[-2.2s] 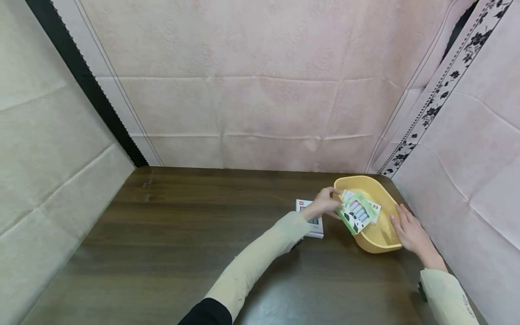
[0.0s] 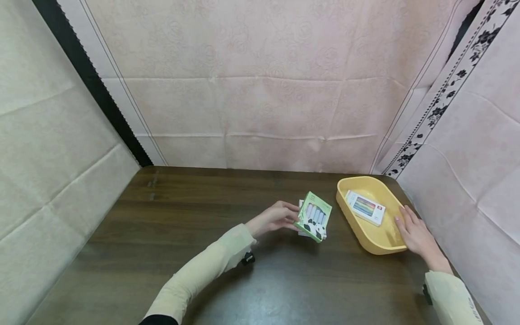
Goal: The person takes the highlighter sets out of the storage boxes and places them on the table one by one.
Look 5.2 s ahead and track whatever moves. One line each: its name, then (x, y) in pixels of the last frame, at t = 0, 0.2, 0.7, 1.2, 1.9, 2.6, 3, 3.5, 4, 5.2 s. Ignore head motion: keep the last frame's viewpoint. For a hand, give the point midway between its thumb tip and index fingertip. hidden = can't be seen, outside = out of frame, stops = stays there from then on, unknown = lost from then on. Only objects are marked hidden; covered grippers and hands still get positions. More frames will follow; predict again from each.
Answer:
green panda highlighter box: (314, 217) (308, 217) (294, 217) (286, 216) stops
left hand: (299, 215) (293, 216) (280, 216) (275, 216) (274, 214) (275, 215) (274, 213) (272, 212) (270, 211) (291, 196)

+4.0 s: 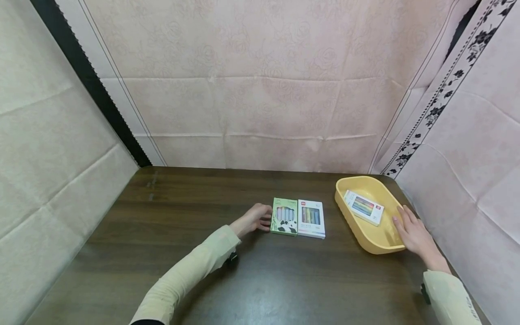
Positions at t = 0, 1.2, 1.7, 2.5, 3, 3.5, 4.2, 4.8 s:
left hand: (269, 211) (290, 196) (306, 187) (331, 184) (343, 187) (350, 189) (354, 197) (357, 197)

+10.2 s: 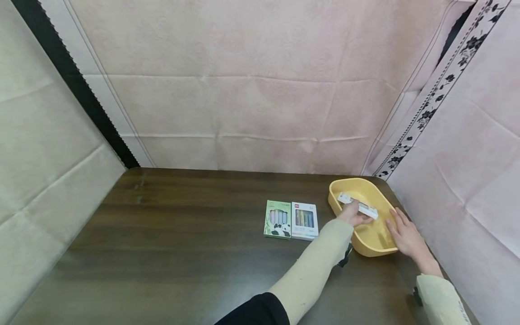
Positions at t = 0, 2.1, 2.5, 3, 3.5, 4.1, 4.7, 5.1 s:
white highlighter box: (358, 206) hidden (357, 196) (355, 192) (355, 193) (346, 201) (325, 202) (310, 204)

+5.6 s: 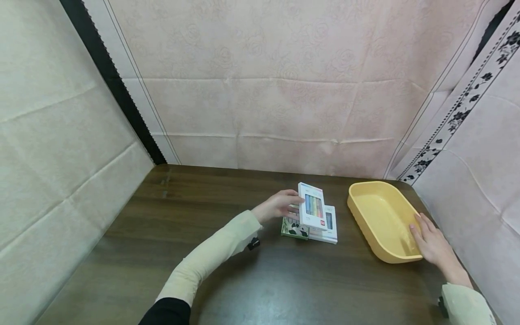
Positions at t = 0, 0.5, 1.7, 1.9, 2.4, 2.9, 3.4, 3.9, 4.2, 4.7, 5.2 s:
white highlighter box: (313, 206) (296, 206) (269, 213) stops
left hand: (302, 199) (286, 200) (259, 204) (259, 203) (260, 207) (259, 204) (258, 204) (259, 206) (259, 207) (257, 207) (256, 204)

